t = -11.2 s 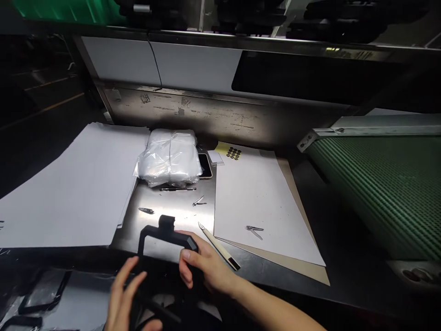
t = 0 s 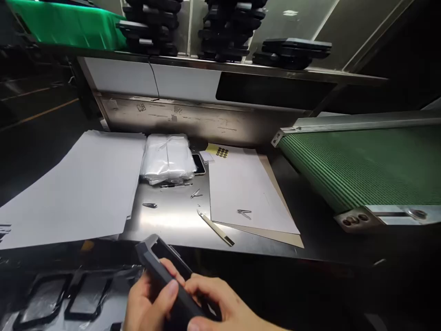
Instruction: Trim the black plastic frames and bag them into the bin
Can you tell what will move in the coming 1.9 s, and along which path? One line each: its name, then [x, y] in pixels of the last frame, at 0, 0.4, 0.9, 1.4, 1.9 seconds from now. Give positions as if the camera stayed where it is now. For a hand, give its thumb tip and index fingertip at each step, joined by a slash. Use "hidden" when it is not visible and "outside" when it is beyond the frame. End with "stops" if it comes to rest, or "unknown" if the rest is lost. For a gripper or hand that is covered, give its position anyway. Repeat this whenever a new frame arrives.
black plastic frame: [172, 280] [180, 313] [180, 295] [184, 249] [186, 245]
left hand: [176, 280]/[173, 276] [152, 283]/[180, 300] [196, 297]/[182, 288] [164, 275]/[174, 269] [169, 271]/[177, 267]
right hand: [189, 330]/[182, 310] outside [201, 327]/[202, 322] [199, 298]/[196, 287] [206, 285]/[198, 275]

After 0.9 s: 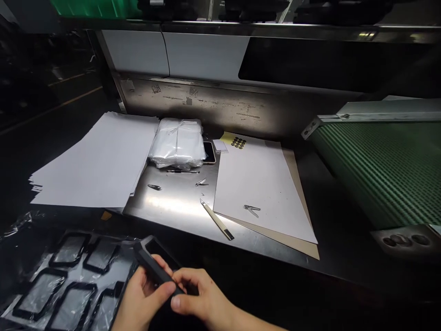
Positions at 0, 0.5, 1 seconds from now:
black plastic frame: [160, 269] [175, 230] [177, 227]
left hand: [175, 275]/[165, 264] [150, 249]/[162, 246] [156, 247]/[165, 245]
right hand: [172, 303]/[177, 298] [180, 277]/[180, 267] [190, 267]/[184, 257]

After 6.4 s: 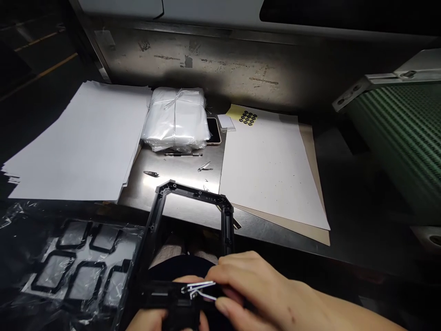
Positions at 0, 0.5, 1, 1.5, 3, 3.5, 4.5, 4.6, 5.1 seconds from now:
black plastic frame: hidden [186, 236] [183, 220] [182, 218] stops
cream-handled craft knife: [234, 221] [234, 221] [234, 221] [210, 187] [190, 191] [199, 193] [190, 202] [179, 207] [219, 187]
metal nail clipper: [202, 290] [217, 229] [245, 187] [250, 188] stops
right hand: [226, 298]/[201, 280] [230, 228]/[217, 227] [247, 189]/[243, 185] [216, 196]/[215, 196] [187, 196]/[185, 198] [199, 201]/[193, 202] [184, 203]/[186, 211] [177, 206]/[179, 213] [205, 187]/[203, 182]

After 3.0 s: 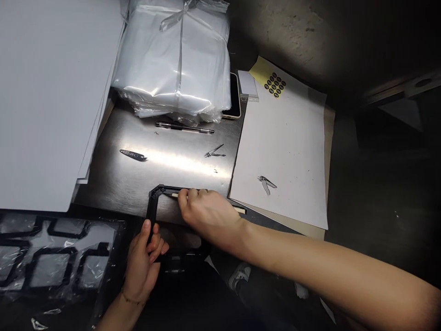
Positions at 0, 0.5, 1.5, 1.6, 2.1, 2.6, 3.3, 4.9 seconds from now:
cream-handled craft knife: [205, 202] [216, 202] [195, 206] [180, 215] [234, 183] [231, 179] stops
right hand: [193, 200]/[188, 199] [210, 207]/[199, 206] [186, 206]/[187, 217] [176, 214]/[179, 224] [216, 183]/[212, 174] [170, 193]/[172, 195] [166, 200]/[165, 206] outside/[124, 18]

